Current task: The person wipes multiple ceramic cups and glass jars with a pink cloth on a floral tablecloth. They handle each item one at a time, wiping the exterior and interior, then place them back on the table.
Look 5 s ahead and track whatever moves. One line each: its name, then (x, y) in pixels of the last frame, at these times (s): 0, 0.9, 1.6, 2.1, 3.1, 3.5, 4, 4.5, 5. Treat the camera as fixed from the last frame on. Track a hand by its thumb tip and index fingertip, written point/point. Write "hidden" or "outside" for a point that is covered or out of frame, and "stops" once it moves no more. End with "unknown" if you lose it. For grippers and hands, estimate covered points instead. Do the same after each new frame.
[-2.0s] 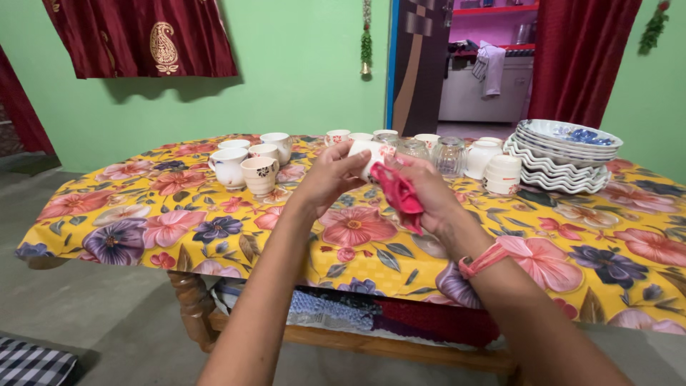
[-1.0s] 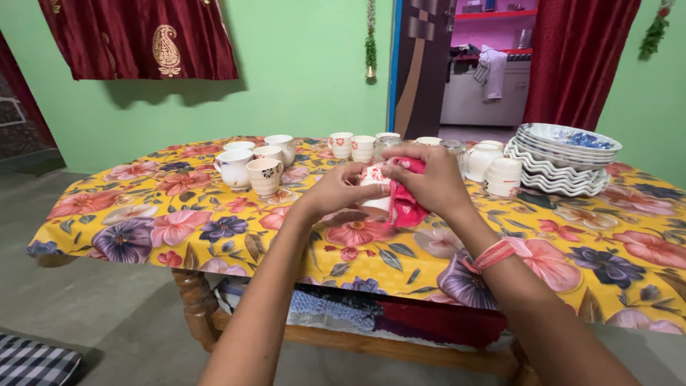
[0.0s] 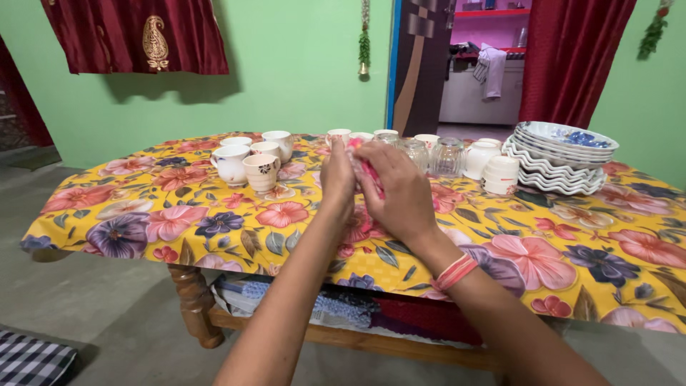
pink patterned cloth: (368, 172) (356, 145) (410, 187) (403, 164) (420, 183) (397, 176) (397, 195) (371, 165) (398, 196)
cream cup with red and black flowers: (353, 167) hidden (392, 159) (398, 160) (410, 162) (400, 165) (388, 169) stops
left hand: (335, 138)/(358, 155) (315, 123)/(351, 144) (351, 111)/(379, 164) (369, 113)/(392, 164) (405, 133)/(404, 144) (392, 131)/(393, 146) (391, 127)/(387, 160) (348, 138)/(361, 144) (369, 127)/(378, 157)
right hand: (363, 170)/(362, 152) (364, 168)/(356, 147) (420, 138)/(408, 142) (406, 145)/(408, 129) (431, 133)/(417, 137) (408, 144)/(408, 131) (416, 145)/(396, 143) (381, 160)/(379, 135) (406, 142)/(392, 149)

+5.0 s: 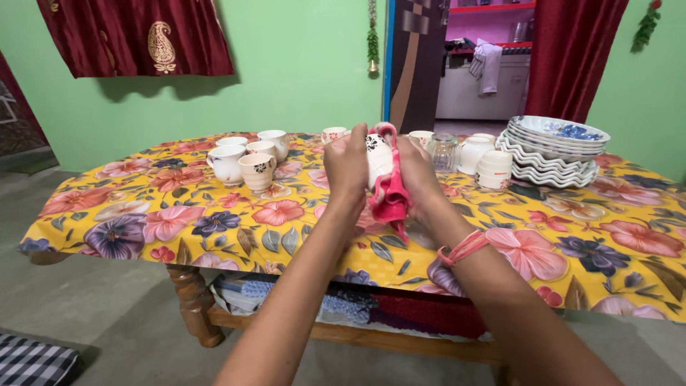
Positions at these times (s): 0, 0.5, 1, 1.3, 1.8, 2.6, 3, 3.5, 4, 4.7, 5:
pink patterned cloth: (392, 191) (400, 198) (413, 172) (404, 175) (377, 156) (356, 196) (351, 190) (357, 198) (377, 209) (403, 206) (383, 218)
cream cup with red and black flowers: (378, 161) (375, 168) (394, 172) (385, 172) (369, 162) (355, 148) (357, 145) (364, 157) (364, 176) (364, 177) (358, 182)
left hand: (362, 122)/(372, 152) (365, 131)/(375, 135) (371, 138)/(411, 180) (374, 148)/(404, 175) (359, 119)/(385, 127) (356, 121)/(365, 138) (350, 128)/(361, 140) (358, 135)/(370, 145) (361, 152)/(372, 178) (357, 156)/(370, 181) (354, 157)/(370, 177)
right hand: (399, 136)/(386, 144) (401, 138)/(390, 149) (433, 120)/(427, 147) (423, 127)/(426, 153) (382, 141)/(391, 137) (358, 176)/(357, 160) (348, 178)/(353, 151) (353, 182)/(355, 157) (367, 174)/(368, 187) (404, 169)/(392, 159) (375, 192)/(366, 168)

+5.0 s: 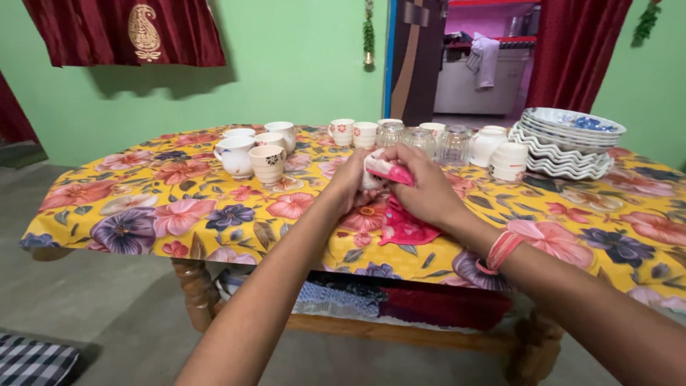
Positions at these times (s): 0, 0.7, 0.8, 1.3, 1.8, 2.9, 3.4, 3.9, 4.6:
pink patterned cloth: (402, 209) (395, 205) (395, 207) (395, 211) (404, 218) (383, 216) (390, 213) (380, 202) (379, 220)
cream cup with red and black flowers: (371, 175) (384, 170) (384, 170) (384, 170) (383, 169) (374, 162) (372, 164) (374, 161) (378, 164)
left hand: (367, 149)/(383, 169) (370, 147)/(377, 168) (368, 147)/(377, 172) (368, 145)/(377, 168) (367, 145)/(378, 173) (358, 148)/(370, 168) (353, 146)/(367, 173) (360, 145)/(356, 159) (360, 149)/(370, 158)
right hand: (394, 183)/(385, 160) (394, 169)/(392, 176) (387, 175)/(391, 178) (383, 176)/(376, 177) (391, 199)/(386, 186) (366, 174)/(361, 172) (379, 190)/(383, 176) (384, 159)/(374, 174) (366, 186)/(369, 179)

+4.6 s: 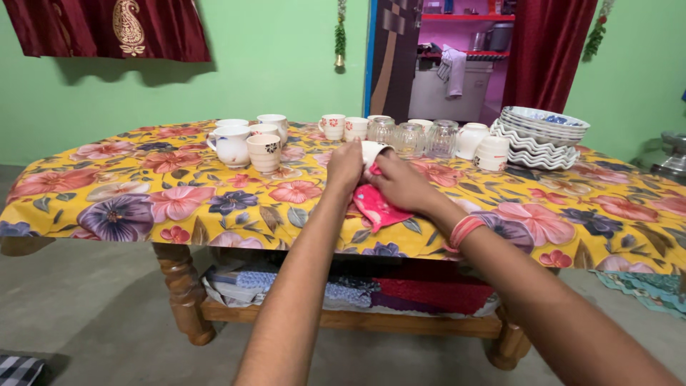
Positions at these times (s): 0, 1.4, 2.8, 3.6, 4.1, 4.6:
pink patterned cloth: (377, 204) (381, 198) (401, 198) (383, 196) (383, 183) (401, 158)
cream cup with red and black flowers: (373, 153) (385, 141) (380, 159) (371, 158) (372, 131) (389, 109)
left hand: (356, 138)/(364, 148) (370, 136)/(375, 141) (383, 137)/(382, 155) (366, 140)/(368, 151) (365, 124)/(355, 121) (382, 107)/(389, 107)
right hand: (365, 171)/(368, 164) (389, 167)/(384, 158) (399, 180)/(387, 164) (374, 168)/(367, 171) (381, 143)/(375, 141) (401, 115)/(391, 110)

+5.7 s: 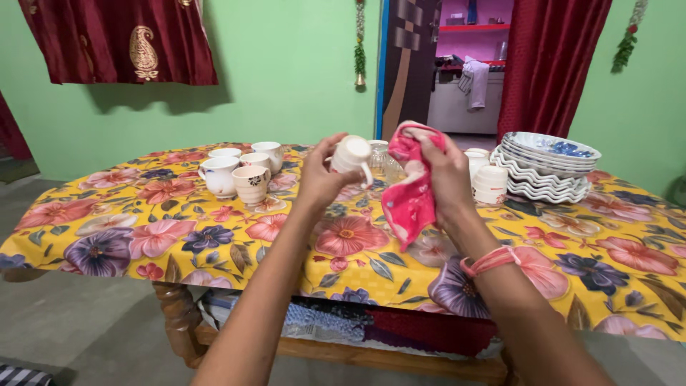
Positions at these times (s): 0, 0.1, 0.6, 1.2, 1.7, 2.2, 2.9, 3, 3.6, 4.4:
pink patterned cloth: (411, 188) (403, 194) (395, 208) (386, 211) (411, 179) (357, 154) (370, 194) (383, 195) (402, 195) (395, 228)
cream cup with red and black flowers: (350, 157) (360, 157) (360, 158) (357, 158) (357, 160) (346, 166) (369, 166) (375, 166) (380, 168) (334, 189)
left hand: (361, 179)/(346, 135) (371, 182)/(360, 139) (369, 177)/(365, 139) (361, 173)/(362, 134) (365, 174)/(348, 148) (331, 128)/(365, 139) (338, 120)/(369, 134) (347, 120)/(374, 124) (348, 130)/(378, 139) (324, 191)/(326, 155)
right hand: (422, 140)/(410, 132) (396, 150)/(395, 140) (388, 164)/(386, 148) (379, 163)/(379, 162) (448, 133)/(428, 130) (363, 175)/(355, 156) (374, 157)/(379, 140) (395, 146)/(390, 144) (411, 168)/(386, 167) (392, 181)/(394, 190)

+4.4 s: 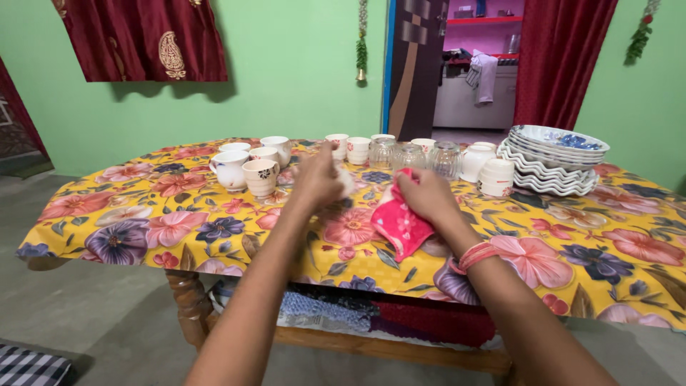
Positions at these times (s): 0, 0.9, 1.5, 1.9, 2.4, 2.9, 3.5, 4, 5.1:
pink patterned cloth: (402, 220) (434, 224) (490, 212) (489, 215) (455, 187) (417, 195) (411, 207) (427, 219) (411, 214)
cream cup with red and black flowers: (341, 181) (308, 178) (288, 176) stops
cream cup with red and black flowers: (495, 177) (495, 177) (468, 170) (451, 165) (431, 160) (370, 185) (382, 194) (386, 196) (377, 189)
left hand: (332, 183)/(334, 148) (323, 186)/(324, 162) (437, 213)/(432, 201) (436, 211)/(430, 202) (411, 166)/(418, 181) (369, 169)/(372, 178) (385, 187)/(392, 176) (391, 194)/(400, 188) (376, 176)/(383, 184)
right hand: (399, 173)/(401, 183) (415, 193)/(425, 188) (481, 186)/(494, 160) (478, 190)/(494, 166) (439, 155)/(447, 146) (422, 152)/(420, 150) (381, 178)/(390, 167) (397, 189)/(396, 191) (404, 141)/(390, 162)

